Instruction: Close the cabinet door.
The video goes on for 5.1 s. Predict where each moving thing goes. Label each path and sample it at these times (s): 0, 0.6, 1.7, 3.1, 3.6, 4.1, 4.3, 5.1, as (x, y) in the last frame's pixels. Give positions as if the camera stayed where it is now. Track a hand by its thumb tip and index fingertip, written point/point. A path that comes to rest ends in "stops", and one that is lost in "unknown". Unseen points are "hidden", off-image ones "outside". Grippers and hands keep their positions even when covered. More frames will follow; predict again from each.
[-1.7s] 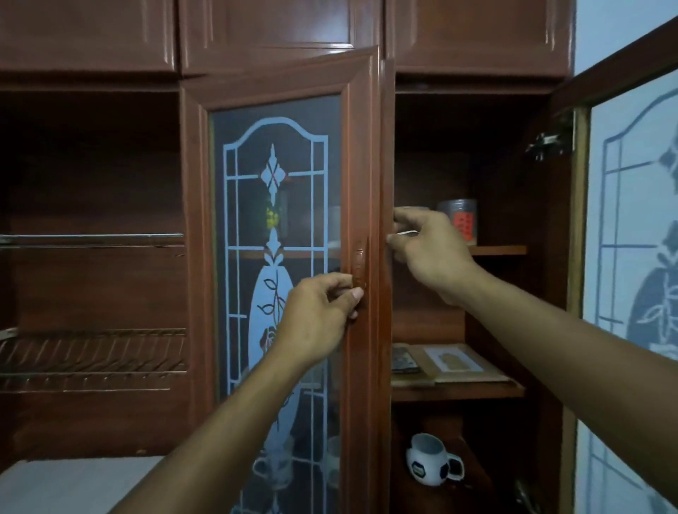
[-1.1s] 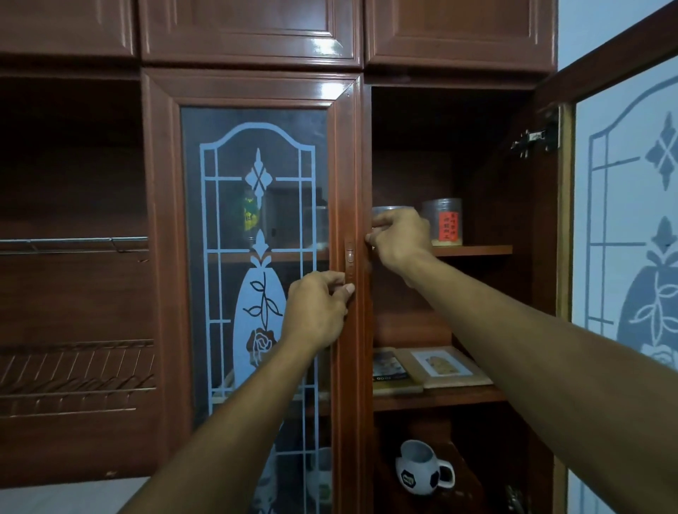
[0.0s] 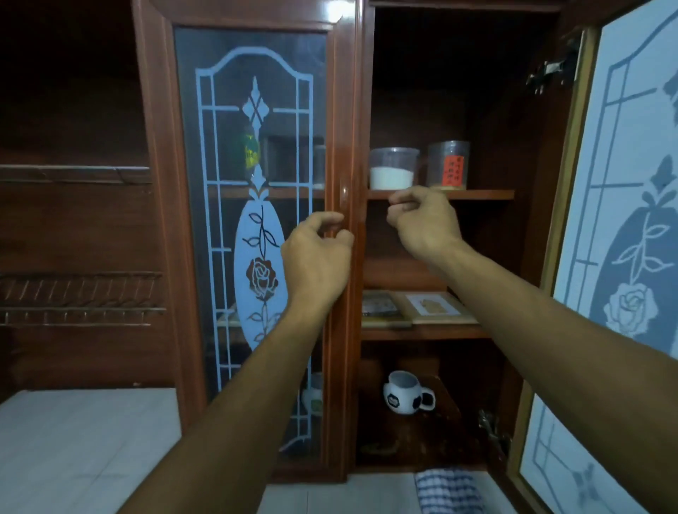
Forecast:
blue and white checked cloth: (449, 494) (449, 494) outside outside outside stops
left hand: (344, 228)/(342, 210) (413, 467)/(419, 457) (441, 509)/(435, 487) outside (362, 398)/(376, 334) (567, 247)/(597, 156) outside outside
right hand: (392, 208)/(386, 201) (483, 473)/(473, 467) (471, 506)/(469, 495) outside (410, 406)/(425, 332) (641, 282)/outside outside outside

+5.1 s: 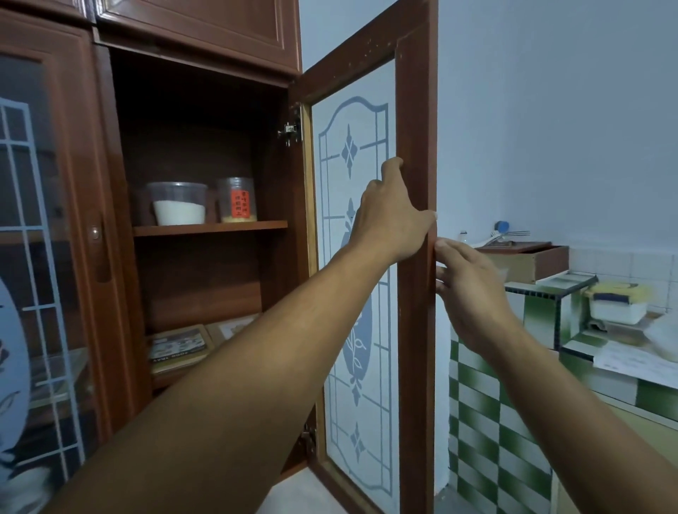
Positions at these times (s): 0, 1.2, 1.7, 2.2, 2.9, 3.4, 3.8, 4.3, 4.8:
wooden cabinet door with rose-patterned glass: (360, 291) (248, 289) (241, 287) stops
left hand: (432, 210)/(400, 155) (138, 222)/(117, 217) (96, 242)/(96, 242) (99, 242)/(96, 239) (97, 239)/(94, 241) (80, 348)/(79, 335) outside outside outside
right hand: (440, 241)/(422, 240) (153, 257)/(154, 246) (135, 250)/(142, 241) (132, 252)/(142, 243) (133, 249)/(144, 243) (108, 351)/(127, 326) outside outside outside

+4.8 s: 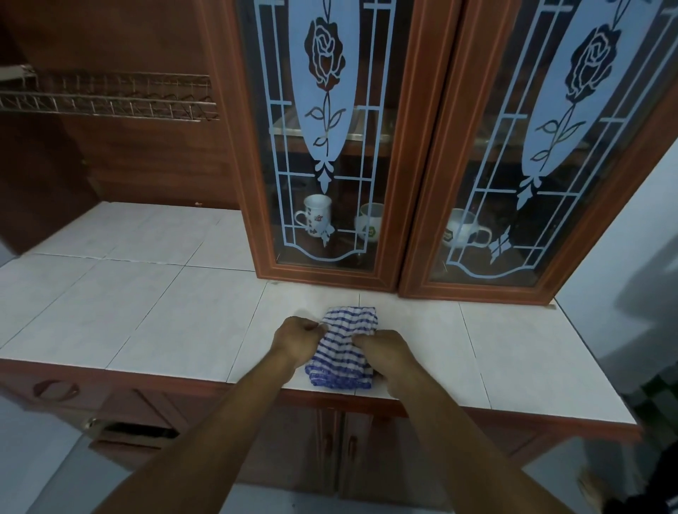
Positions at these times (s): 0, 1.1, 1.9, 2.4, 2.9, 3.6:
blue and white checked cloth: (343, 347) (230, 306) (140, 286) (96, 290) (99, 294) (64, 286)
left hand: (326, 322)/(328, 339) (219, 285)/(227, 288) (140, 270)/(145, 274) (98, 278)/(96, 281) (92, 288)/(108, 283) (30, 300)/(74, 293)
right hand: (353, 339)/(350, 345) (246, 294)/(245, 296) (158, 278)/(161, 282) (118, 285)/(123, 292) (118, 291)/(134, 279) (85, 314)/(112, 292)

